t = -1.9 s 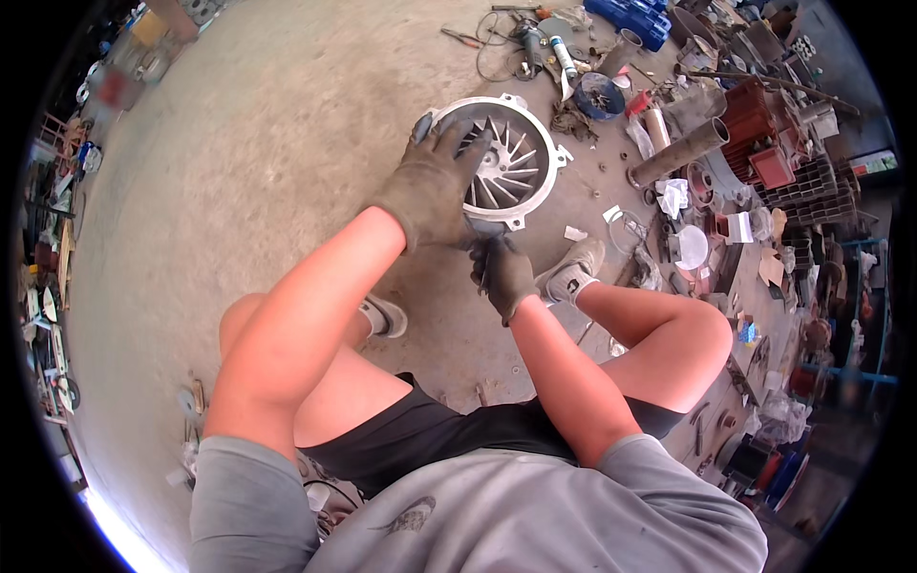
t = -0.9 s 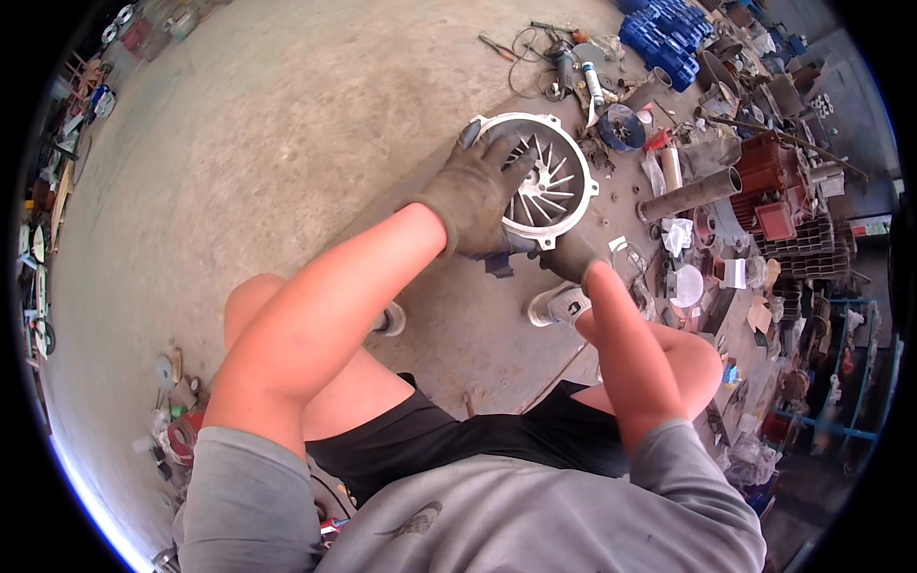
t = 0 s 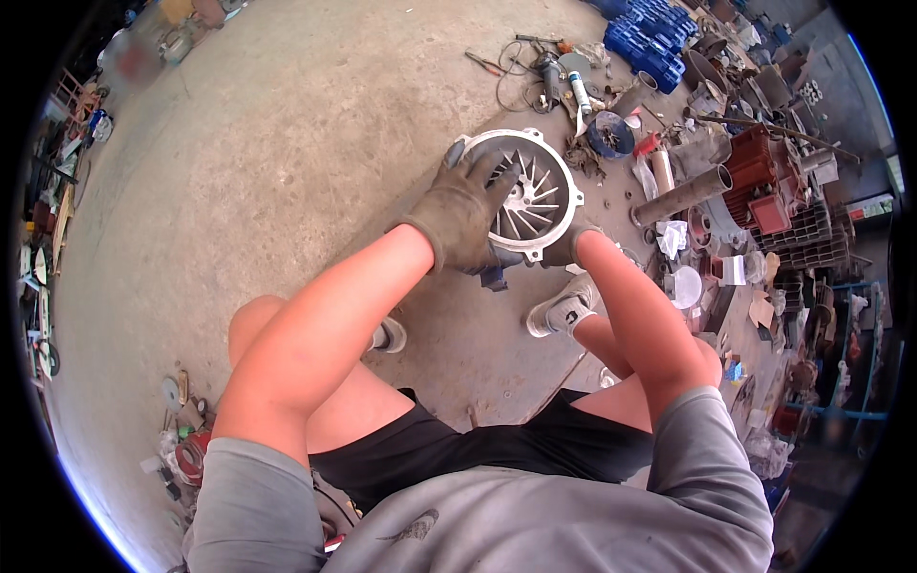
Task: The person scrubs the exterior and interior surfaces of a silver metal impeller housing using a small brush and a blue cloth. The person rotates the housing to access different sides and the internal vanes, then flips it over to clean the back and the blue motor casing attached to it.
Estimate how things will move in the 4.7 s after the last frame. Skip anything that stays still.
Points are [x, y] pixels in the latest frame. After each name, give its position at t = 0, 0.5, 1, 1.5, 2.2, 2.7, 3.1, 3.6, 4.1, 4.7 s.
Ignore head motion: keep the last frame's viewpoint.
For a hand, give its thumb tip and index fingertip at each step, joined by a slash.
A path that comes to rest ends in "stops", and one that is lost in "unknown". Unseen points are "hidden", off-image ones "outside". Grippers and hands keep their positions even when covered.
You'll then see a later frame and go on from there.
right hand: [540, 261]/[523, 245] [521, 255]/[505, 267] [526, 267]/[524, 267] [528, 261]/[527, 262] [520, 260]/[507, 269] [542, 256]/[519, 235] [520, 258]/[507, 263] [527, 265]/[524, 257] [527, 263]/[526, 265] [523, 258]/[510, 268]

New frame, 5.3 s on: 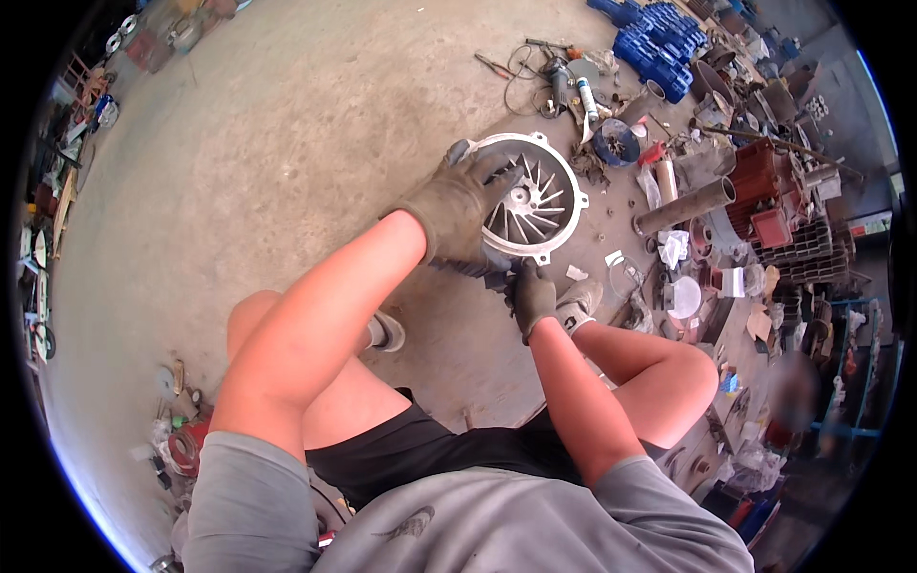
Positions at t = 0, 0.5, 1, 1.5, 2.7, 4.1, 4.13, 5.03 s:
left hand: [501, 268]/[512, 163] [411, 188]/[399, 175] [453, 233]/[447, 213] [450, 226]/[447, 221] [492, 240]/[492, 160] [486, 258]/[493, 156] stops
right hand: [525, 259]/[512, 265] [537, 259]/[519, 249] [515, 253]/[501, 254] [536, 251]/[520, 242] [542, 252]/[529, 241] [533, 265]/[533, 275] [531, 266]/[527, 276] [536, 260]/[536, 274]

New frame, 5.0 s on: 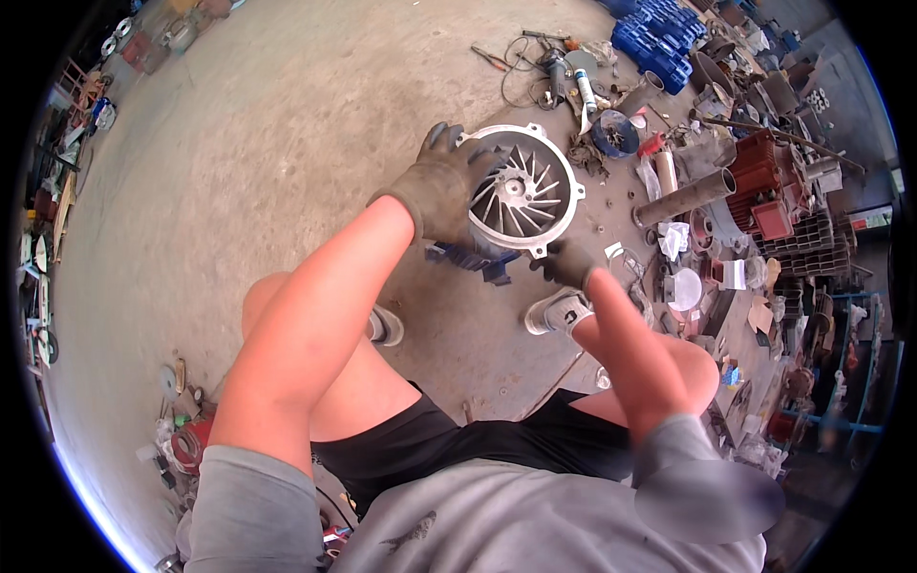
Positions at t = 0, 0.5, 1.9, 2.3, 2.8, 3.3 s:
left hand: [486, 249]/[494, 150] [482, 249]/[490, 150] [486, 251]/[491, 151] [487, 247]/[490, 151] [465, 231]/[494, 148] [459, 239]/[485, 156]
right hand: [534, 254]/[534, 267] [502, 276]/[492, 285] [550, 240]/[527, 230] [538, 257]/[533, 264] [508, 276]/[493, 279] [504, 277]/[490, 277]

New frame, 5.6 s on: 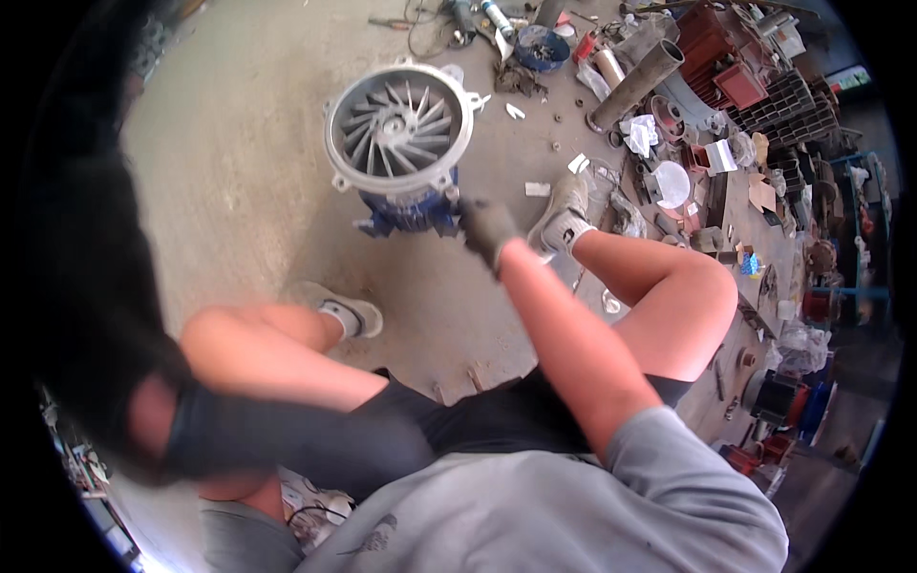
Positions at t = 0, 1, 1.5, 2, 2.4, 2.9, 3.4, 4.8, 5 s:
silver impeller housing with blue motor: [397, 132] [408, 134] [408, 134] [406, 138] [405, 140] [411, 135] stops
left hand: [319, 325]/outside [352, 196]/[374, 99] [358, 196]/[366, 103] [360, 198]/[370, 105] [361, 200]/[367, 107] [361, 195]/[373, 103] stops
right hand: [465, 202]/[460, 217] [466, 184]/[477, 181] [469, 197]/[473, 211] [469, 198]/[476, 211] [470, 201]/[465, 212] [463, 206]/[463, 206] [468, 192]/[480, 208] [467, 183]/[484, 193] [470, 187]/[480, 202]

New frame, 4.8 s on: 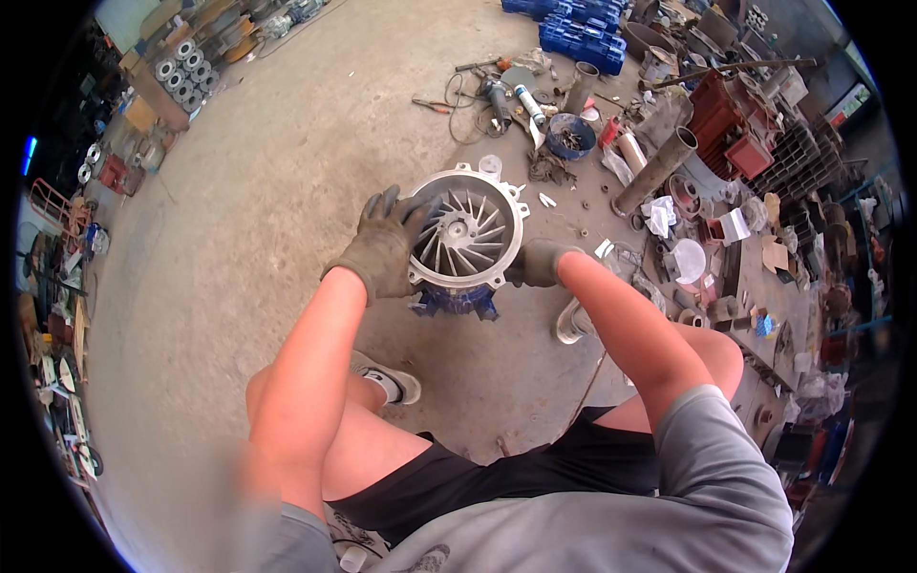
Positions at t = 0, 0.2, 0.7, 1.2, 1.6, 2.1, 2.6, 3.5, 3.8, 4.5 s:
small silver wrench: hidden hidden [506, 302] [515, 275] [493, 304] [509, 296] [503, 302] [493, 312] [519, 309] [506, 288]
left hand: [409, 285]/[424, 199] [410, 287]/[420, 200] [415, 284]/[417, 202] [412, 285]/[416, 204] [414, 283]/[412, 201] [415, 287]/[416, 203] [413, 289]/[415, 204] [414, 284]/[413, 203] [427, 290]/[411, 212] [445, 312]/[428, 212]
right hand: [500, 274]/[514, 282] [502, 278]/[510, 290] [499, 298]/[493, 305] [504, 276]/[516, 287] [494, 301]/[481, 309] [505, 292]/[503, 308] [511, 269]/[501, 255] [488, 316]/[480, 320] [513, 319]/[504, 323] [505, 290]/[509, 291]

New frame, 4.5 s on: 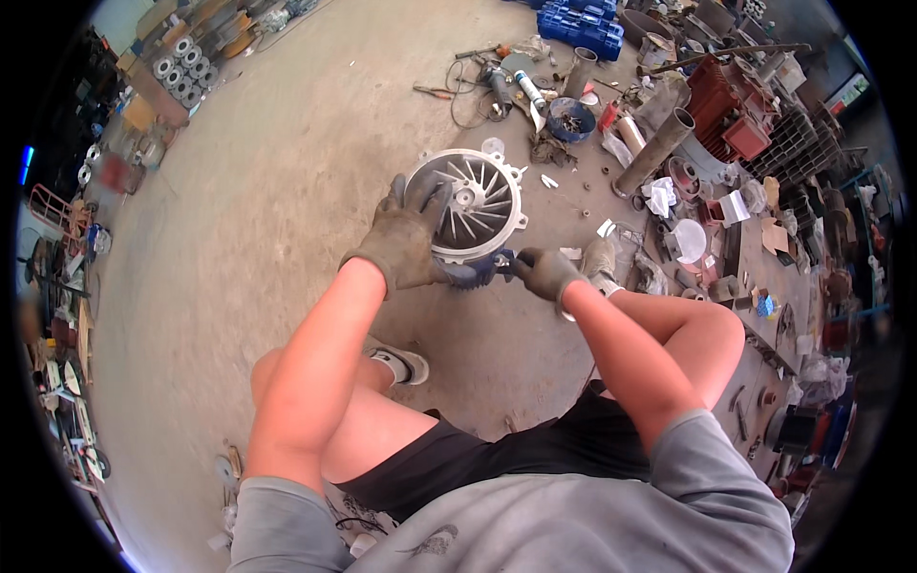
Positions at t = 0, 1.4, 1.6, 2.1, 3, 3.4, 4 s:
small silver wrench: [516, 262] hidden [489, 286] hidden hidden [505, 290] hidden
left hand: [458, 282]/[441, 185] [449, 261]/[430, 183] [448, 261]/[428, 182] [453, 263]/[429, 182] [454, 260]/[433, 179] [452, 260]/[433, 181] [460, 259]/[429, 186]
right hand: [516, 264]/[519, 265] [512, 256]/[515, 268] [493, 266]/[483, 267] [509, 249]/[512, 246] [504, 247]/[501, 237] [505, 261]/[490, 266] [508, 253]/[504, 247]

